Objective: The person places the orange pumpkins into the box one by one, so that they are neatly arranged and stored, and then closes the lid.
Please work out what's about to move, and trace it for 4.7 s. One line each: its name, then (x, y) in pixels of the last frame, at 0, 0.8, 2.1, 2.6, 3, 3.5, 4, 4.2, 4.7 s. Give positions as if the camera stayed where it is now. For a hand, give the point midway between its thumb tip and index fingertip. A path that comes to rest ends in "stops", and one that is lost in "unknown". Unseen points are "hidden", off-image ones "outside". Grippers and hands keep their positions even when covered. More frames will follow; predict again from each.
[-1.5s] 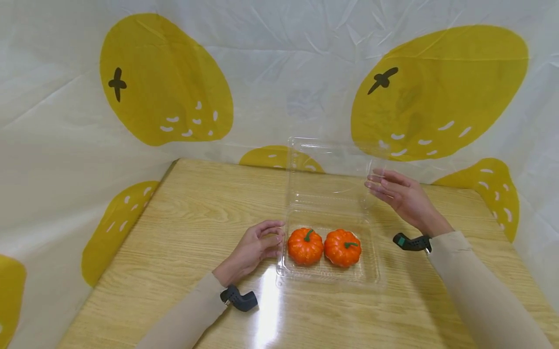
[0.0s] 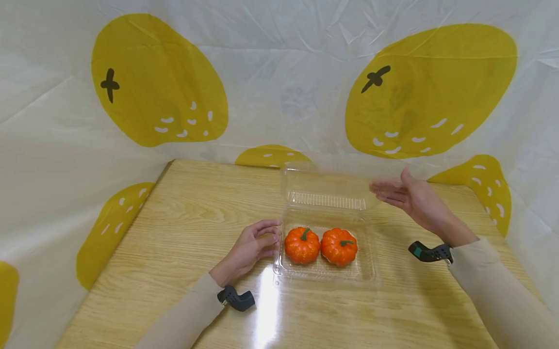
clear plastic box with hinged lid: (328, 221) (330, 229) (331, 236) (330, 237) stops
right hand: (393, 178) (386, 198) (380, 226) (380, 233) (378, 238) (377, 242) (375, 245) (374, 247) (373, 249)

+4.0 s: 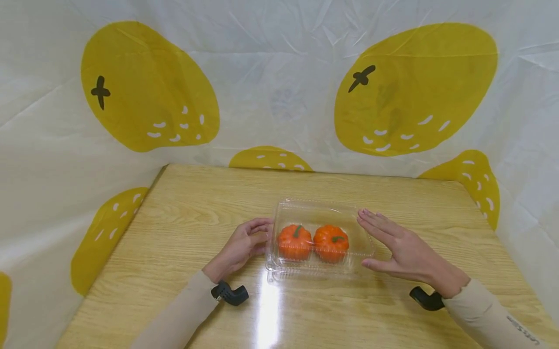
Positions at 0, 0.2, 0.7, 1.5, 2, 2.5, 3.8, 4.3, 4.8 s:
left hand: (276, 230) (276, 230) (276, 230) (275, 239) (277, 271) (278, 275) (278, 271) stops
right hand: (365, 242) (364, 243) (363, 246) (365, 249) (363, 249) (372, 243) (370, 278) stops

